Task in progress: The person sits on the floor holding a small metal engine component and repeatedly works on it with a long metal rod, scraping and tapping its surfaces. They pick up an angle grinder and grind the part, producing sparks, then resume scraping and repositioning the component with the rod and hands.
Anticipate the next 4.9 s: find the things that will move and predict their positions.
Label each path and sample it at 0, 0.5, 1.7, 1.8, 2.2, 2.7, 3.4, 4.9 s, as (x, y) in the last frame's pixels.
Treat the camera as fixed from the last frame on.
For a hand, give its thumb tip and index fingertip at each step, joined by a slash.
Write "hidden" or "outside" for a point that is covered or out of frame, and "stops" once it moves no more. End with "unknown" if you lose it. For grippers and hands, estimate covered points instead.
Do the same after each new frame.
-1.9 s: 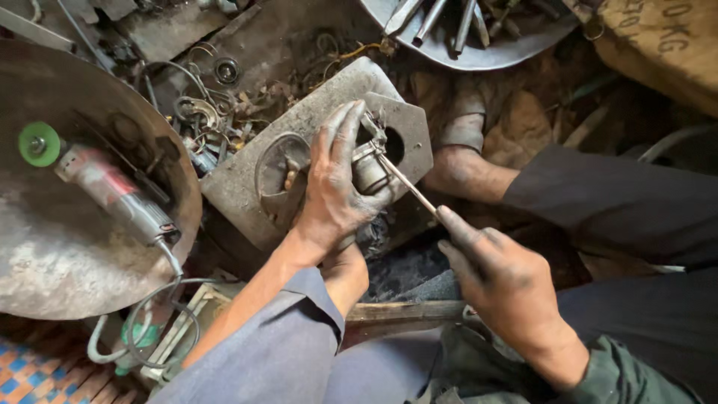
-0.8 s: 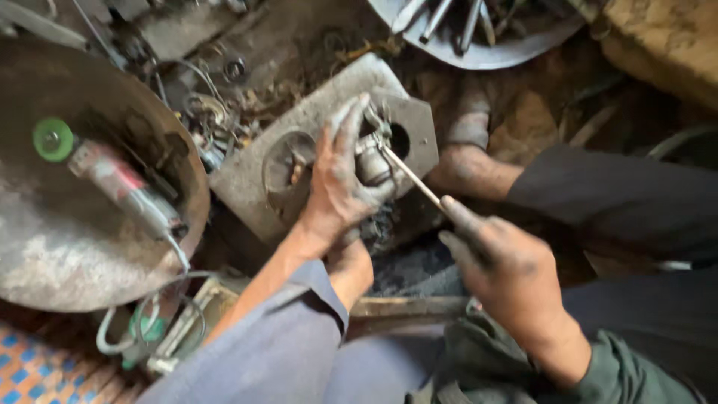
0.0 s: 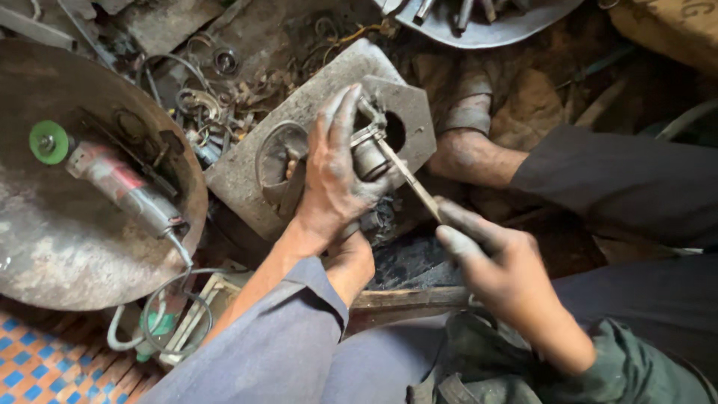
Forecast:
long screwdriver with dark handle: (431, 208) (435, 207) (440, 198) (444, 201) (439, 196) (433, 193) (450, 188) (434, 178)
small cylindrical metal engine component: (369, 146) (371, 147) (368, 147) (369, 149) (369, 145) (365, 133) (370, 135) (366, 131)
left hand: (400, 168)/(353, 86) (402, 166)/(354, 87) (404, 165)/(351, 88) (404, 163)/(350, 86) (401, 161)/(351, 84) (395, 155)/(346, 74) (398, 155)/(349, 73) (393, 135)/(350, 51)
right hand: (450, 237)/(433, 209) (455, 231)/(438, 199) (449, 235)/(450, 197) (453, 237)/(451, 200) (446, 231)/(436, 190) (452, 219)/(433, 192) (479, 213)/(475, 180) (433, 164)/(421, 153)

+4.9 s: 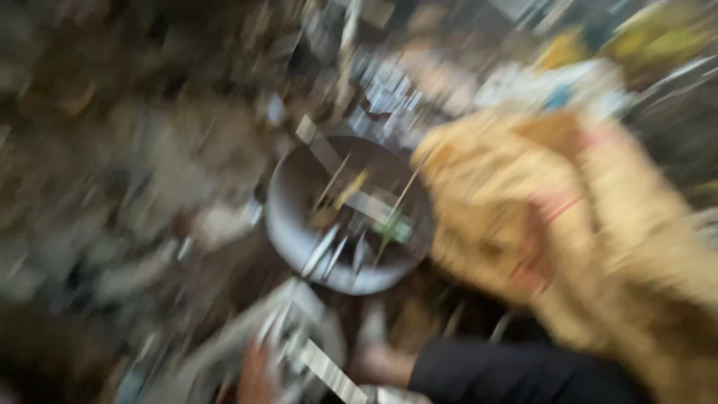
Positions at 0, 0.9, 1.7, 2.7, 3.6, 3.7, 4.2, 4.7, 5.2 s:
long screwdriver with dark handle: (350, 393) (361, 403) outside outside (335, 348) (340, 344) (330, 346) (335, 344) outside
small cylindrical metal engine component: (294, 357) (295, 358) (294, 363) (298, 363) (298, 366) (300, 366) (301, 366) (301, 367) (301, 376)
left hand: (315, 359)/(284, 301) (319, 376)/(281, 316) (318, 379)/(282, 320) (320, 378)/(285, 320) (318, 378)/(293, 323) (319, 378)/(293, 322) (319, 376)/(294, 324) (320, 381)/(289, 323) (327, 398)/(294, 333)
right hand: (347, 379)/(338, 372) (388, 402)/(377, 383) outside/(369, 403) outside (322, 371)/(322, 369) (326, 365)/(323, 362) (317, 366)/(321, 367) (325, 366)/(325, 356) outside

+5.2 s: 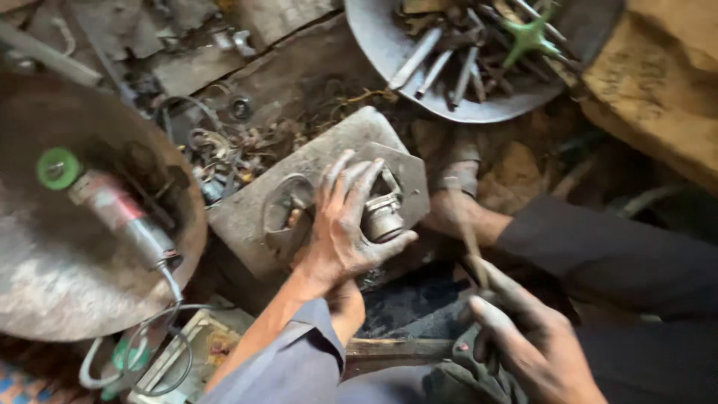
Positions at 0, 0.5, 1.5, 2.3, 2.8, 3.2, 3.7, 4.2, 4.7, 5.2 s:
long screwdriver with dark handle: (476, 260) (448, 289) (454, 285) (466, 272) (414, 209) (429, 198) (411, 202) (448, 233) (446, 288) (449, 296)
right hand: (477, 313)/(476, 269) (466, 325)/(459, 296) (472, 311)/(471, 279) (459, 304)/(467, 289) (403, 220)/(409, 211) (399, 217)/(400, 216) (400, 214)/(413, 206) (454, 252)/(444, 225) (456, 314)/(443, 286) (473, 298)/(432, 296)

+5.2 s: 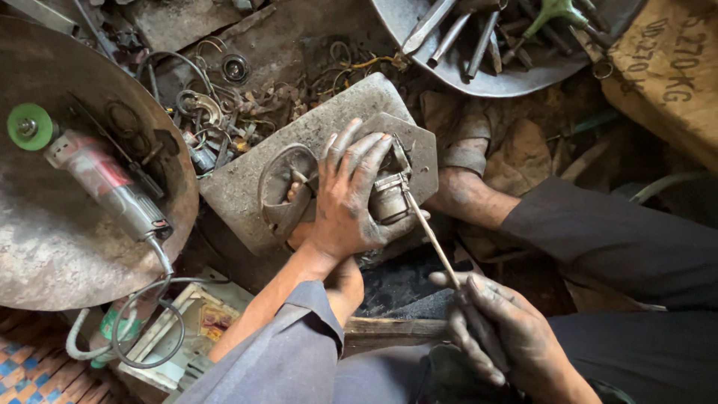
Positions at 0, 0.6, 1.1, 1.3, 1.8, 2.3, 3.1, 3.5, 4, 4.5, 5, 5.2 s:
long screwdriver with dark handle: (452, 277) (449, 273) (455, 278) (445, 270) (444, 256) (443, 256) (449, 261) (452, 248) (444, 263) (482, 254) hidden hidden
left hand: (416, 210)/(387, 137) (411, 211)/(406, 182) (413, 216)/(410, 189) (412, 214)/(404, 183) (411, 205)/(394, 172) (410, 203)/(397, 174) (414, 203)/(377, 145) (412, 205)/(384, 143) (410, 205)/(390, 149) (419, 205)/(373, 134) (410, 196)/(390, 132) (411, 205)/(388, 132)
right hand: (477, 281)/(434, 277) (471, 288)/(450, 264) (484, 290)/(463, 269) (466, 282)/(443, 271) (448, 282)/(448, 252) (448, 288)/(447, 251) (461, 273)/(449, 252) (457, 282)/(460, 252) (464, 280)/(448, 255) (460, 272)/(477, 262) (412, 185)/(420, 179) (418, 184)/(421, 185)

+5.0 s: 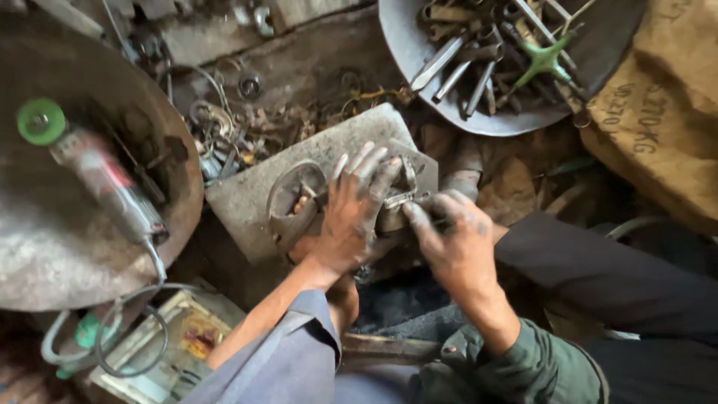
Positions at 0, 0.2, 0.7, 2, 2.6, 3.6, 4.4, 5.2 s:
left hand: (406, 219)/(395, 160) (407, 228)/(393, 160) (404, 221)/(394, 159) (417, 224)/(389, 151) stops
right hand: (410, 209)/(417, 204) (415, 209)/(417, 210) (413, 212)/(416, 213) (392, 239)/(379, 224) (425, 269)/(410, 242) (454, 307)/(443, 277) (450, 291)/(424, 283) (453, 287)/(445, 270)

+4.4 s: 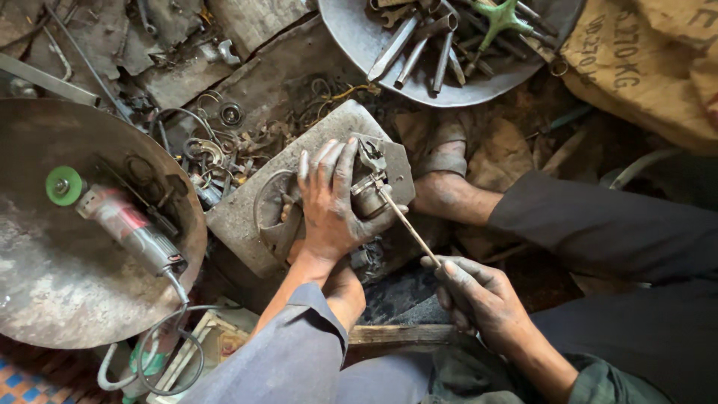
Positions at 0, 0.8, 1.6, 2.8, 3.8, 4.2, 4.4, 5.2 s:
long screwdriver with dark handle: (434, 259) (442, 251) (438, 250) (444, 257) (404, 239) (400, 236) (397, 234) (392, 235)
small cylindrical metal engine component: (368, 185) (370, 187) (368, 185) (374, 182) (378, 164) stops
left hand: (405, 210)/(351, 141) (400, 208)/(352, 141) (397, 202)/(348, 141) (379, 214)/(376, 141) (392, 195)/(366, 145) (384, 189)/(360, 142) (385, 190)/(357, 140) (388, 194)/(357, 143)
right hand: (451, 268)/(427, 265) (451, 264)/(444, 248) (459, 262)/(444, 238) (452, 278)/(443, 251) (408, 262)/(408, 223) (402, 257)/(400, 222) (397, 254)/(396, 219) (396, 253)/(393, 219)

